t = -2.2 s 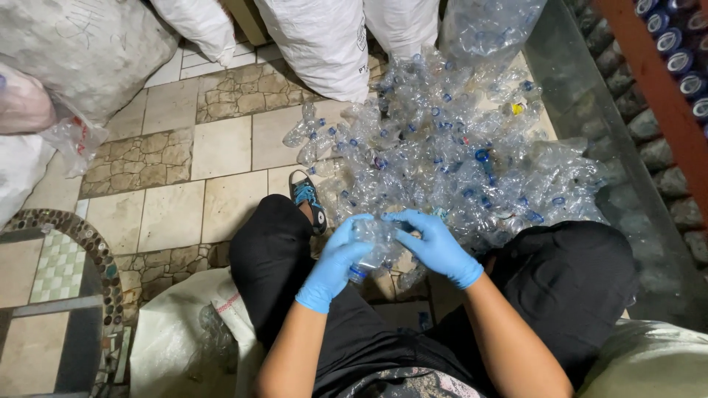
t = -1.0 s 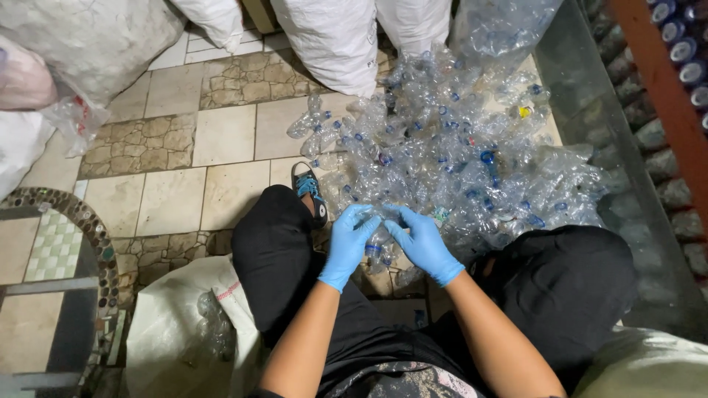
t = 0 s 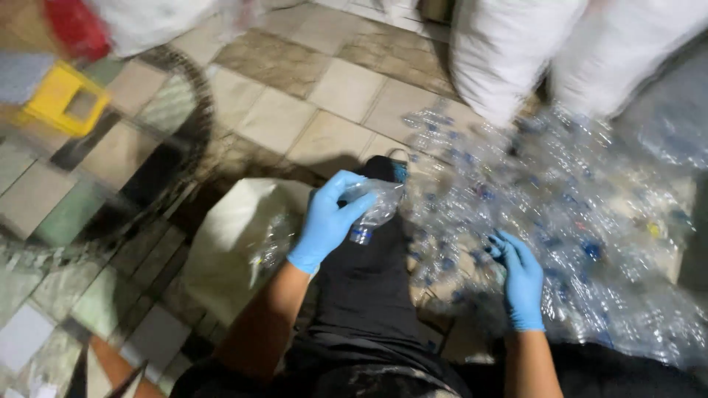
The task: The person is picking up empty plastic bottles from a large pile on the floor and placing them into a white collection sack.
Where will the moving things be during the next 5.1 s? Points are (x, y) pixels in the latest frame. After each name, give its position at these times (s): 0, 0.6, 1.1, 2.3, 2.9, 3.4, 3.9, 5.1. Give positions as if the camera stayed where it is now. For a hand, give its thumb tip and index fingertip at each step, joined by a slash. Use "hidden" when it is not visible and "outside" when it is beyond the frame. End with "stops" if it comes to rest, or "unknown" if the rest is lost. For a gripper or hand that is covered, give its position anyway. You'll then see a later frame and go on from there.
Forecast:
clear plastic bottle with blue neck: (373, 207) (269, 249) (295, 240) hidden hidden hidden hidden hidden
clear plastic bottle with blue neck: hidden hidden hidden hidden hidden (493, 232) (514, 218) (494, 225)
left hand: (378, 198)/(369, 184) (265, 263)/(260, 239) (274, 267)/(278, 235) (276, 225)/(284, 219) (289, 233)/(290, 223) (348, 175)/(359, 169) (495, 232)/(492, 219) (481, 238)/(487, 227)
right hand: (504, 245)/(500, 233) (461, 257)/(452, 252) (459, 261)/(451, 256) (447, 293)/(449, 294) (463, 257)/(470, 246) (487, 236)/(492, 239) (526, 235)/(531, 230) (497, 243)/(527, 219)

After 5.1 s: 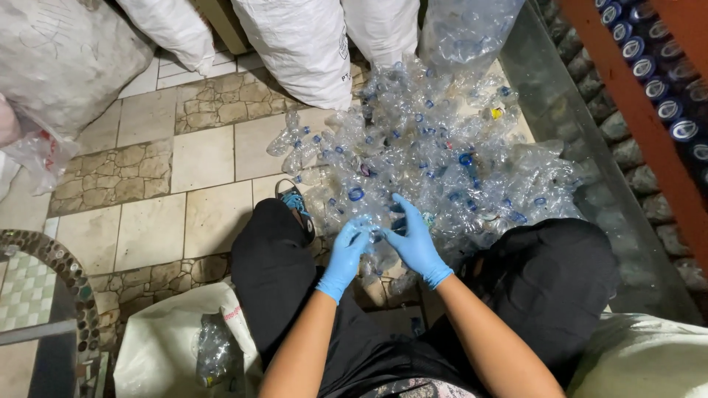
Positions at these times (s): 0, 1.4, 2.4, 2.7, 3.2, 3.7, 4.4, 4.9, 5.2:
clear plastic bottle with blue neck: (372, 217) (373, 252) (377, 236) (373, 233) (374, 234) (375, 240) (371, 234) (185, 334) (155, 369)
left hand: (370, 232)/(370, 220) (366, 239)/(372, 217) (377, 239)/(376, 228) (373, 233)/(371, 223) (372, 233)/(369, 225) (375, 242)/(375, 236) (369, 237)/(363, 227) (180, 345)/(173, 326) (154, 379)/(134, 368)
right hand: (381, 232)/(390, 196) (373, 262)/(371, 223) (373, 232)/(375, 217) (369, 233)/(375, 216) (374, 232)/(375, 227) (382, 241)/(382, 231) (380, 233)/(377, 218) (369, 240)/(360, 232) (365, 247)/(356, 244)

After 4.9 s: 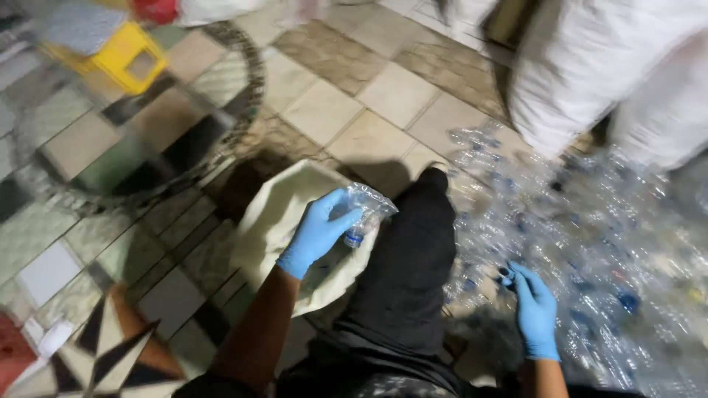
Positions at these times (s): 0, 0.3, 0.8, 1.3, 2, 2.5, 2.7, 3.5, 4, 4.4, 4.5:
clear plastic bottle with blue neck: (365, 212) (310, 211) hidden hidden hidden hidden hidden hidden hidden hidden hidden
clear plastic bottle with blue neck: hidden hidden hidden hidden hidden (575, 324) (594, 352) (634, 294) (568, 320) stops
left hand: (358, 216)/(361, 199) (306, 217)/(298, 198) (407, 215)/(411, 177) (571, 242)/(586, 228) (518, 268)/(525, 254) (546, 266)/(554, 253) (560, 268)/(553, 256) (625, 323)/(610, 290) (547, 338)/(548, 332) (540, 336)/(543, 334) (542, 335)/(543, 328)
right hand: (518, 278)/(513, 265) (498, 278)/(489, 269) (476, 292)/(472, 285) (445, 335)/(445, 338) (468, 294)/(468, 292) (554, 330)/(556, 327) (577, 353)/(591, 350) (604, 322)/(680, 313) (574, 311)/(601, 304) (574, 311)/(585, 308) (576, 317)/(595, 306)

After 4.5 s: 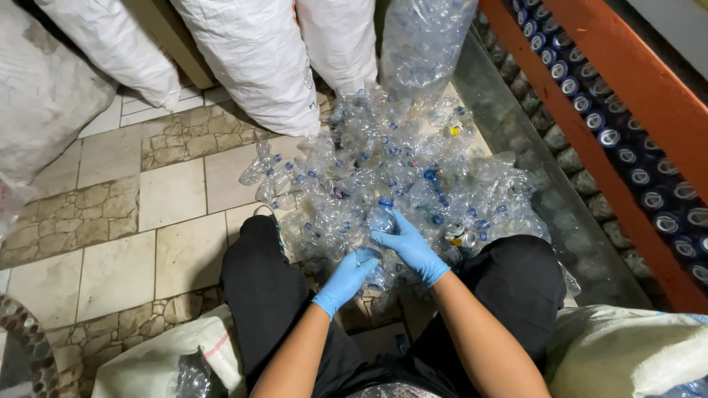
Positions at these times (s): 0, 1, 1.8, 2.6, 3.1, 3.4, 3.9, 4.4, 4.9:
clear plastic bottle with blue neck: (381, 239) (373, 233) (355, 254) (363, 248) (173, 342) outside outside hidden hidden
left hand: (380, 262)/(380, 256) (376, 255)/(376, 245) (357, 253)/(351, 237) (355, 243)/(351, 236) (164, 349)/(150, 332) outside outside (258, 270)/(240, 243) (336, 213)/(335, 199)
right hand: (372, 237)/(377, 215) (369, 247)/(373, 219) (370, 262)/(355, 219) (359, 244)/(360, 244) (355, 255)/(343, 246) (358, 270)/(350, 263) (355, 286)/(348, 279) (368, 285)/(371, 280) (374, 297)/(381, 296)

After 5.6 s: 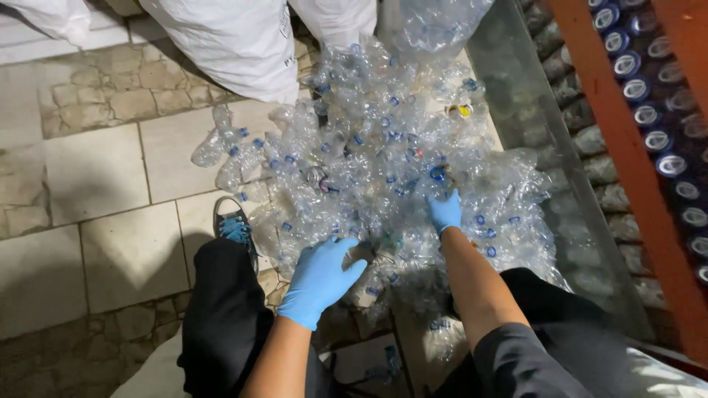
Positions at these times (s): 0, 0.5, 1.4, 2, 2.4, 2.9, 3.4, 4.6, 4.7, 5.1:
clear plastic bottle with blue neck: (440, 189) (386, 223) (392, 336) (395, 366) (392, 341) (390, 341) (407, 359) (408, 338) stops
left hand: (363, 260)/(355, 243) (373, 260)/(357, 236) (390, 346)/(393, 341) (389, 361)/(435, 363) (410, 360)/(394, 324) (404, 350)/(402, 341) (409, 356)/(426, 368) (417, 378)/(418, 352) (414, 383)/(414, 353) (418, 369)/(415, 354)
right hand: (424, 194)/(448, 188) (404, 240)/(410, 219) (403, 326)/(395, 305) (438, 328)/(427, 324) (395, 307)/(401, 321) (391, 315)/(388, 305) (425, 313)/(412, 326) (418, 295)/(408, 311) (417, 295)/(408, 312) (413, 306)/(402, 317)

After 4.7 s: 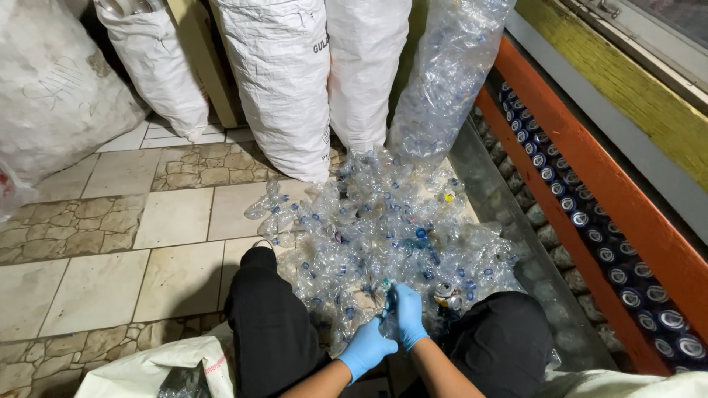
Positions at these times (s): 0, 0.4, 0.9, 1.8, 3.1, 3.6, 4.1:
clear plastic bottle with blue neck: (388, 322) (390, 319) (388, 333) (389, 315) outside hidden hidden
left hand: (389, 346)/(392, 331) (393, 342)/(394, 336) (388, 326)/(407, 340) (390, 329)/(390, 310) outside (276, 314)/(249, 272) (340, 217)/(323, 188)
right hand: (396, 285)/(389, 298) (391, 285)/(383, 294) (422, 267)/(409, 291) (417, 260)/(407, 281) (373, 271)/(365, 272) (388, 268)/(388, 270) (368, 299)/(372, 302)

